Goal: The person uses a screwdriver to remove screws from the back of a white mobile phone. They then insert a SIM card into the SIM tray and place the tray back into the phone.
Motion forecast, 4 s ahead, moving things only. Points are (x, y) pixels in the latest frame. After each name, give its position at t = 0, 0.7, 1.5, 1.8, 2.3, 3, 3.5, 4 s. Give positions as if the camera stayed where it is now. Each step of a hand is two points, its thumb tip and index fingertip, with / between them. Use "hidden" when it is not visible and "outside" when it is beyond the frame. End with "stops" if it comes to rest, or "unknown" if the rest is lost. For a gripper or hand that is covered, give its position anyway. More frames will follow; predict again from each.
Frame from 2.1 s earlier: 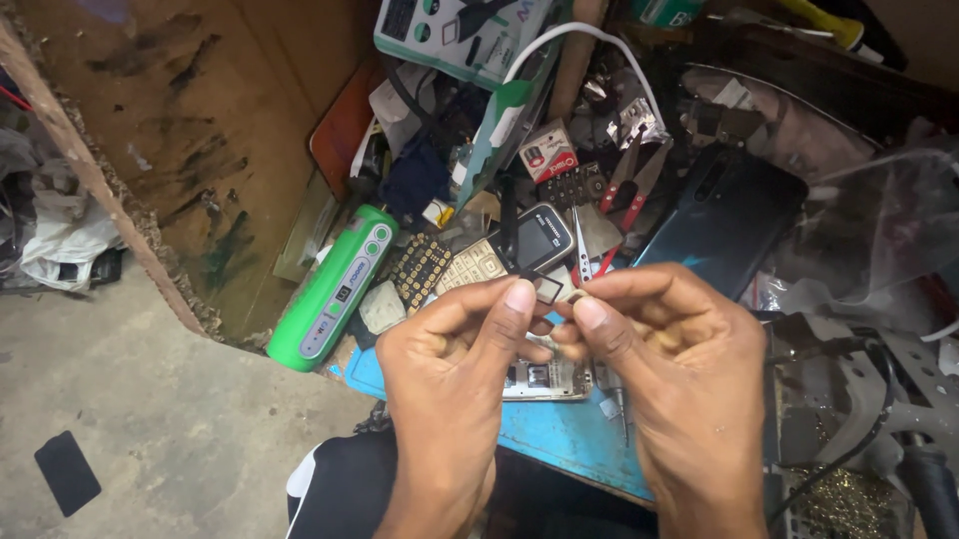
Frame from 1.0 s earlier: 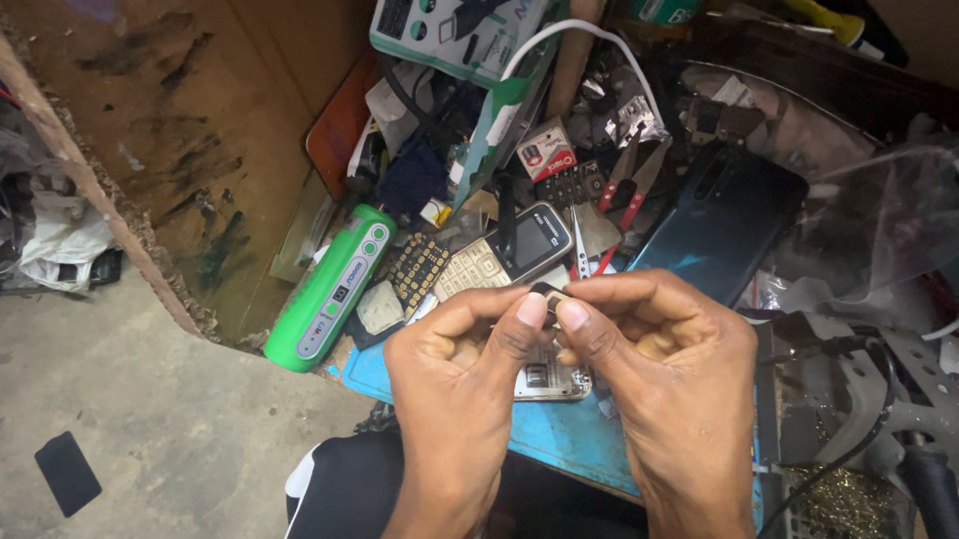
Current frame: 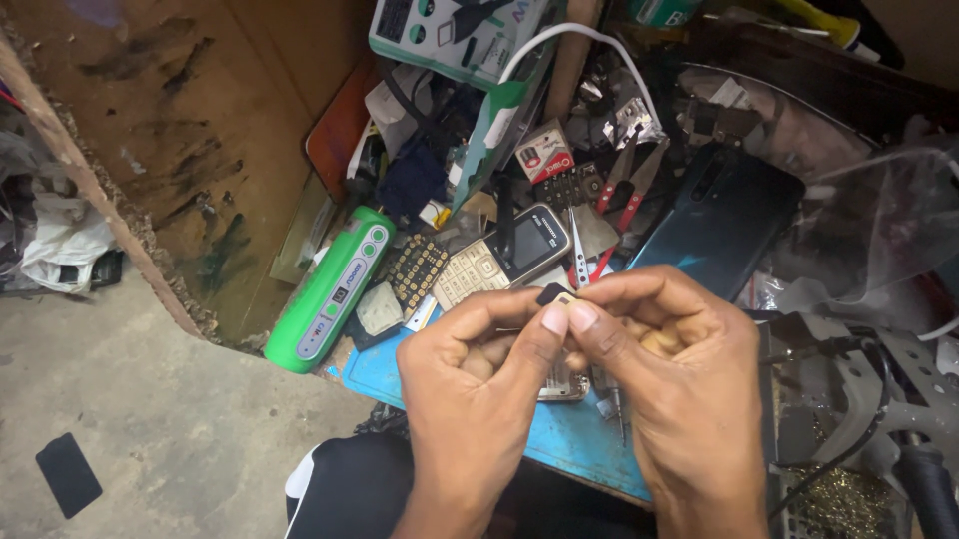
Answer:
gold SIM card: (565, 299) (566, 303) (565, 309) (574, 307) (567, 309) (571, 316) (609, 310) (578, 312)
black SIM tray: (554, 293) (554, 297) (561, 306) (568, 312) (564, 309) (567, 320) (599, 323) (570, 321)
left hand: (557, 319)/(555, 302) (549, 315)/(552, 301) (543, 314)/(525, 274) (539, 309)/(523, 263) (546, 317)/(508, 266) (543, 314)/(524, 267) (438, 273)/(445, 250) (541, 316)/(522, 267)
right hand: (578, 311)/(580, 296) (569, 317)/(582, 295) (588, 314)/(578, 308) (594, 309)/(584, 308) (588, 311)/(577, 302) (586, 311)/(579, 305) (609, 302)/(602, 308) (600, 313)/(589, 309)

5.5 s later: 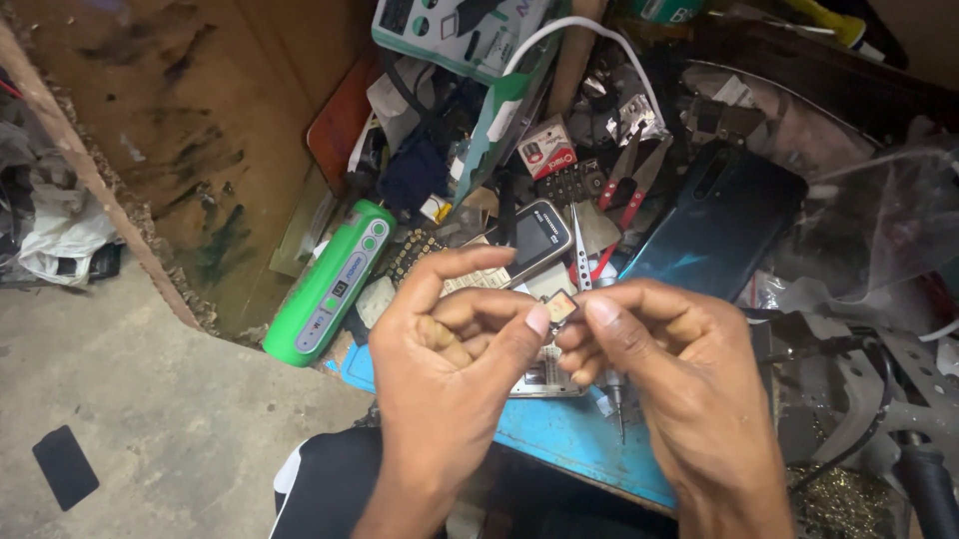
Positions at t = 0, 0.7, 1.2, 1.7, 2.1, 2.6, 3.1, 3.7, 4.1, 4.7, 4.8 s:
gold SIM card: (560, 307) (560, 329) (559, 333) (541, 340) (530, 353) (522, 343) (519, 343) (520, 340) (519, 330) (556, 331) (558, 332)
black SIM tray: (557, 310) (554, 329) (550, 331) (532, 340) (524, 351) (519, 343) (513, 342) (517, 340) (516, 330) (547, 331) (549, 332)
left hand: (539, 317)/(507, 254) (537, 311)/(487, 238) (478, 336)/(461, 286) (497, 372)/(499, 303) (501, 367)/(508, 340) (496, 333)/(504, 312) (504, 353)/(507, 296) (496, 338)/(501, 294) (501, 345)/(506, 327) (483, 369)/(478, 300) (474, 397)/(473, 314)
right hand: (600, 307)/(571, 309) (574, 334)/(569, 305) (573, 335)/(571, 306) (556, 343)/(549, 319) (550, 343)/(529, 336) (539, 337)/(522, 324) (535, 338)/(521, 331) (537, 342)/(526, 323) (556, 321)/(533, 317) (576, 340)/(571, 310) (575, 339)/(571, 314)

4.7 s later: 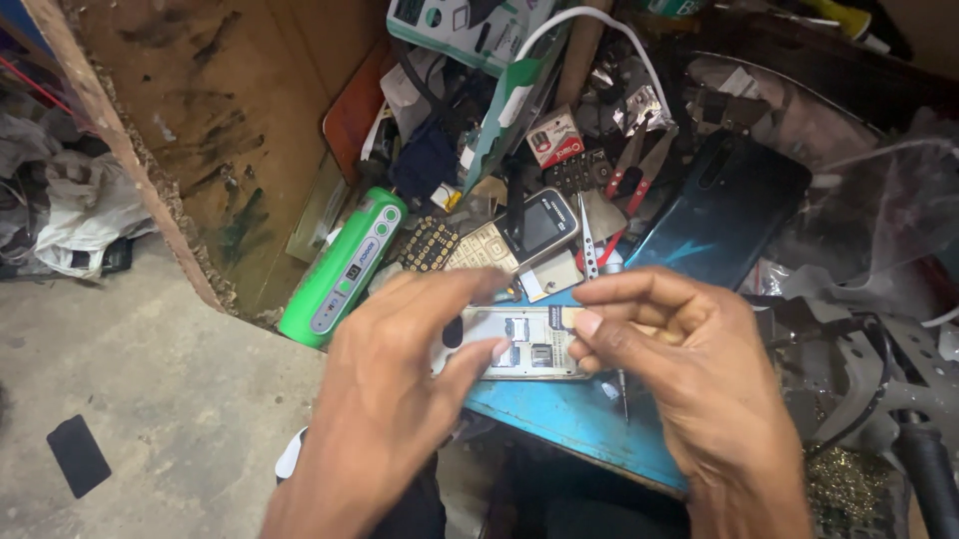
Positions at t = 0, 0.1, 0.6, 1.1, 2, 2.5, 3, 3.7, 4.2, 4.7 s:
white mobile phone: (505, 341) (505, 341) (501, 347) (502, 353) (498, 336) (506, 298) (512, 302) (518, 303) (523, 307) (526, 308)
gold SIM card: (569, 317) (571, 318) (560, 328) (555, 337) (568, 329) (574, 311) (549, 318) stops
black SIM tray: (560, 317) (562, 318) (551, 328) (548, 337) (559, 329) (565, 309) (540, 317) stops
left hand: (500, 349)/(497, 281) (490, 378)/(491, 296) (475, 392)/(494, 296) (470, 395)/(498, 307) (481, 341)/(490, 277) (466, 278)/(480, 253) (476, 289)/(489, 257) (483, 291)/(495, 261) (496, 299)/(507, 266) (502, 301)/(513, 269)
right hand: (589, 326)/(584, 297) (588, 325)/(584, 301) (577, 338)/(571, 318) (567, 340)/(567, 328) (579, 328)/(577, 316) (582, 315)/(585, 303) (556, 322)/(560, 310) (554, 320)/(561, 314) (557, 323)/(564, 317) (562, 326)/(568, 320)

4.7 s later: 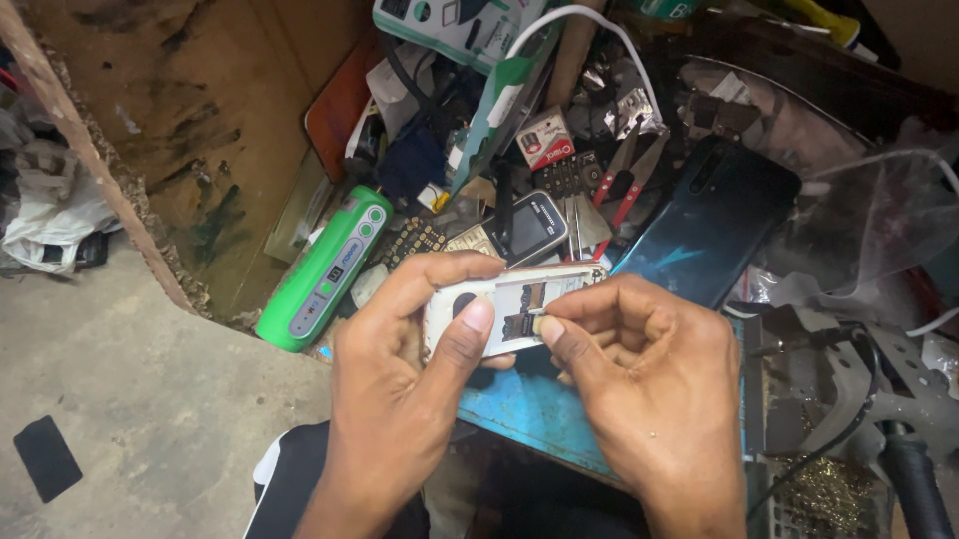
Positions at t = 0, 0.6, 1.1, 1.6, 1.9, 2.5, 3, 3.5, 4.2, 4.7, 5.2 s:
white mobile phone: (512, 311) (504, 308) (506, 313) (507, 315) (484, 309) (468, 320) (474, 320) (480, 321) (487, 345) (497, 374) (501, 372)
black SIM tray: (530, 325) (528, 323) (529, 327) (532, 331) (533, 327) (545, 328) (503, 338) (504, 338) (518, 304) (526, 328) (526, 322)
left hand: (487, 304)/(499, 271) (485, 306)/(490, 272) (495, 312)/(497, 278) (495, 313)/(497, 279) (457, 293)/(450, 267) (442, 286)/(445, 261) (459, 301)/(451, 265) (468, 305)/(456, 268) (482, 310)/(500, 305) (508, 327)/(508, 333) (507, 319)/(513, 331)
right hand: (549, 328)/(556, 323) (537, 333)/(546, 320) (538, 332)/(542, 332) (544, 338)/(549, 334) (547, 338)/(545, 316) (547, 330)/(554, 316) (513, 341)/(515, 329) (513, 336)/(524, 325) (531, 326)/(563, 300) (548, 324)/(556, 301) (548, 314)/(558, 288)

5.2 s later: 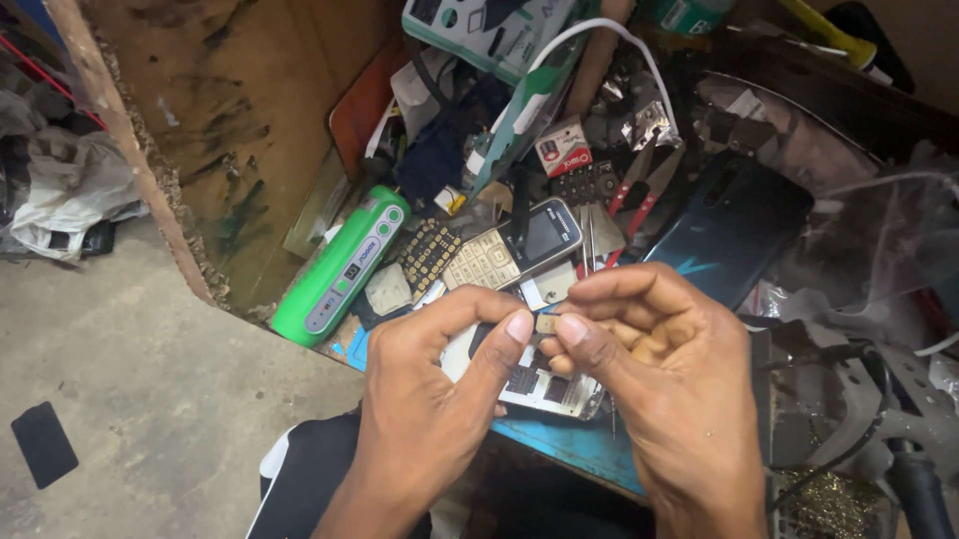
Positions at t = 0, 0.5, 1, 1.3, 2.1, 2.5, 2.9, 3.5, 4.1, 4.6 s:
white mobile phone: (518, 371) (522, 378) (516, 377) (514, 373) (488, 380) (482, 414) (489, 412) (504, 408) (487, 405) (514, 393)
gold SIM card: (548, 323) (545, 323) (537, 327) (535, 323) (503, 326) (524, 366) (531, 366) (521, 358) (501, 349) (521, 335)
black SIM tray: (544, 323) (537, 321) (531, 322) (529, 318) (496, 324) (520, 364) (525, 362) (512, 355) (492, 346) (514, 333)
left hand: (527, 320)/(530, 331) (534, 332)/(526, 330) (527, 327)/(518, 332) (523, 321)/(518, 323) (493, 326)/(485, 325) (508, 367)/(507, 361) (513, 365)/(512, 359) (509, 359)/(504, 354) (481, 356)/(473, 350) (510, 340)/(509, 339)
right hand: (566, 316)/(575, 291) (558, 319)/(577, 304) (550, 327)/(561, 289) (547, 322)/(555, 287) (573, 317)/(526, 286) outside/(612, 375) outside/(609, 377) outside/(678, 449) outside/(689, 433) (704, 490)/(669, 411)

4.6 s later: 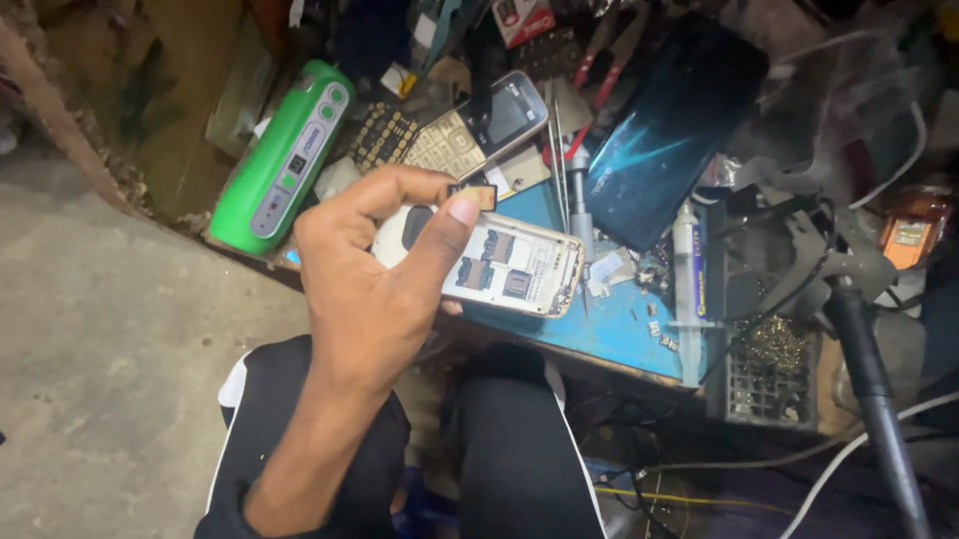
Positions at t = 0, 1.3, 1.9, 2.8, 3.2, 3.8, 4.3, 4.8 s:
white mobile phone: (479, 259) (495, 252) (494, 252) (486, 255) (479, 266) (471, 274) (466, 273) (453, 268)
gold SIM card: (481, 198) (491, 188) (489, 188) (486, 192) (477, 202) (465, 214) (458, 211) (451, 208)
black SIM tray: (474, 196) (482, 188) (482, 187) (478, 192) (470, 200) (458, 212) (452, 202) (445, 208)
left hand: (471, 200)/(469, 207) (483, 190)/(483, 195) (479, 193)/(480, 196) (479, 196)/(477, 205) (464, 210)/(464, 213) (457, 219)/(451, 220) (452, 219)/(450, 216) (443, 212)/(440, 215)
right hand: (677, 302)/(634, 255) (624, 327)/(620, 292) (578, 408)/(573, 376) (604, 190)/(584, 168) (512, 326)/(523, 250) (364, 438)/(360, 395) (523, 201)/(508, 171) (565, 218)/(554, 194)

